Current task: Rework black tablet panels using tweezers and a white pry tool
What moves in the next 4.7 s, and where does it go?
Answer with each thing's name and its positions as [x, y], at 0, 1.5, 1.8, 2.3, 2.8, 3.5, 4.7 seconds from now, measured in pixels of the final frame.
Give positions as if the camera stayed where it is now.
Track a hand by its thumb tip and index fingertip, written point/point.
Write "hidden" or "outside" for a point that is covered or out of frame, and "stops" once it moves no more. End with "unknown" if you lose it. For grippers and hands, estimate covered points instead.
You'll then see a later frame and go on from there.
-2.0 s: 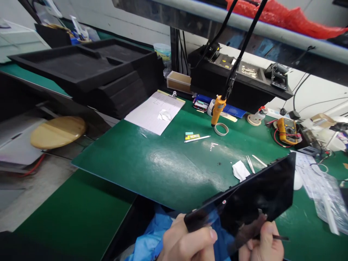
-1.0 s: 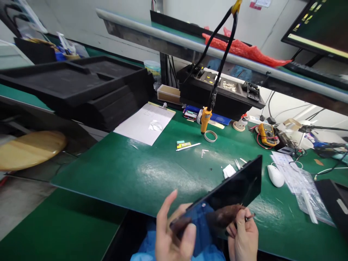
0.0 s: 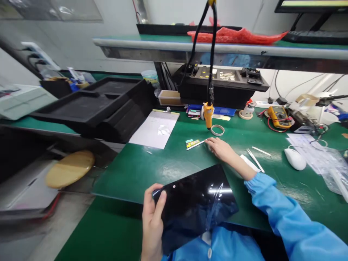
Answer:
black tablet panel: [195, 205] [202, 194] [202, 193] [196, 182] [200, 191] [200, 191] [202, 197]
white pen-shaped tool: [197, 144] [211, 171] [209, 170] [234, 183] [246, 197] [239, 199] [215, 178]
left hand: [163, 188]/[161, 188] [184, 173]/[184, 172] [183, 173]/[184, 172] [172, 178]/[174, 172] [169, 182]/[172, 174] [175, 177]/[177, 174] [188, 177]/[187, 174]
right hand: [203, 149]/[202, 144] [190, 165]/[195, 169] [190, 164]/[195, 170] [220, 181]/[224, 170] [228, 194]/[235, 189] [218, 180]/[211, 172] [190, 174]/[199, 179]

